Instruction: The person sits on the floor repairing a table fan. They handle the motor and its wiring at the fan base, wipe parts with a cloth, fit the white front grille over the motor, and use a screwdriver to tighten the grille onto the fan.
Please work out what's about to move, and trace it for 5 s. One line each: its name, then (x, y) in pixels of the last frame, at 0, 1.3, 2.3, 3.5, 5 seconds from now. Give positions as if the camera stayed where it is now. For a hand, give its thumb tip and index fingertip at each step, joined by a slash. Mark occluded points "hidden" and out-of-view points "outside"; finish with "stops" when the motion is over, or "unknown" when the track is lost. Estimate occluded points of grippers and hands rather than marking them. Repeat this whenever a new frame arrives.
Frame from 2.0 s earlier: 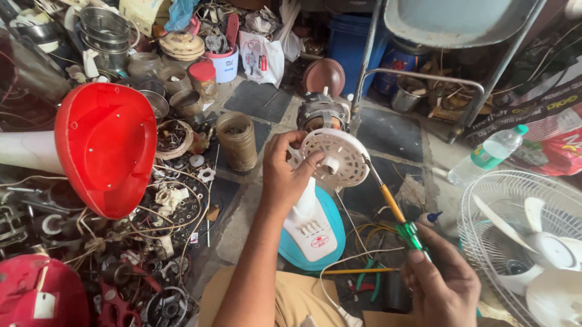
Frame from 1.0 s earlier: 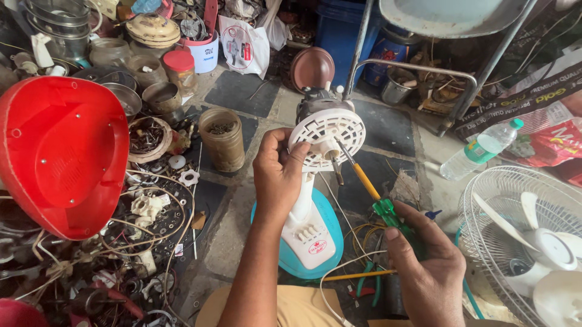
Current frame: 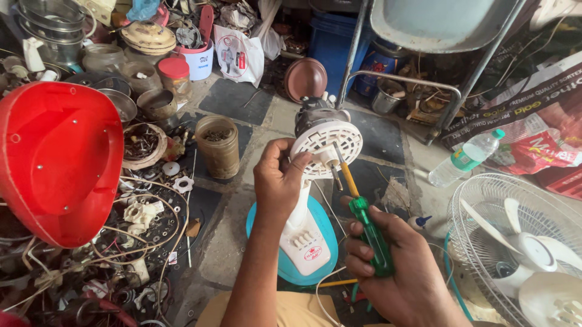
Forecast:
right hand: (377, 210)/(358, 211) (376, 201)/(362, 206) (373, 193)/(354, 202) (372, 191)/(344, 194) (371, 190)/(343, 195)

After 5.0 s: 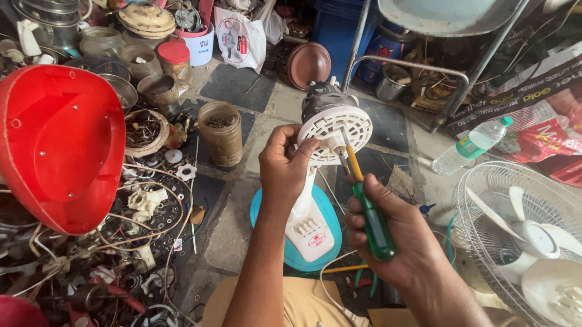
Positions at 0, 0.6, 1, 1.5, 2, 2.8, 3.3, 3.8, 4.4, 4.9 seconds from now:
green-handled screwdriver with yellow shaft: (362, 191) (363, 188) (365, 209) (370, 246) (368, 252) (371, 256) (356, 242) (352, 222) (353, 216) (350, 211)
left hand: (315, 140)/(307, 132) (315, 137)/(306, 129) (266, 155)/(259, 145) (315, 191)/(323, 186) (310, 188)/(318, 191) (322, 194)/(328, 198) (326, 186)/(339, 182) (324, 177)/(331, 175) (320, 157)/(306, 137) (320, 158)/(306, 135)
right hand: (380, 178)/(351, 184) (377, 175)/(347, 180) (377, 207)/(355, 199) (375, 262)/(373, 240) (375, 267)/(372, 246) (375, 273)/(375, 252) (365, 249)/(355, 234) (359, 226)/(351, 212) (367, 217)/(351, 206) (366, 206)/(351, 209)

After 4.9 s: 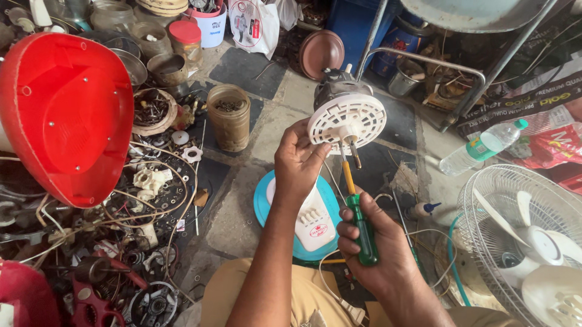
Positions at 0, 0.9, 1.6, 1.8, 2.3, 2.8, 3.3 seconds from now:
left hand: (328, 146)/(315, 122) (326, 144)/(318, 132) (328, 143)/(320, 131) (326, 143)/(320, 132) (325, 145)/(317, 135) stops
right hand: (370, 197)/(355, 200) (368, 194)/(344, 191) (372, 187)/(344, 187) (373, 186)/(345, 189) (370, 190)/(346, 194) stops

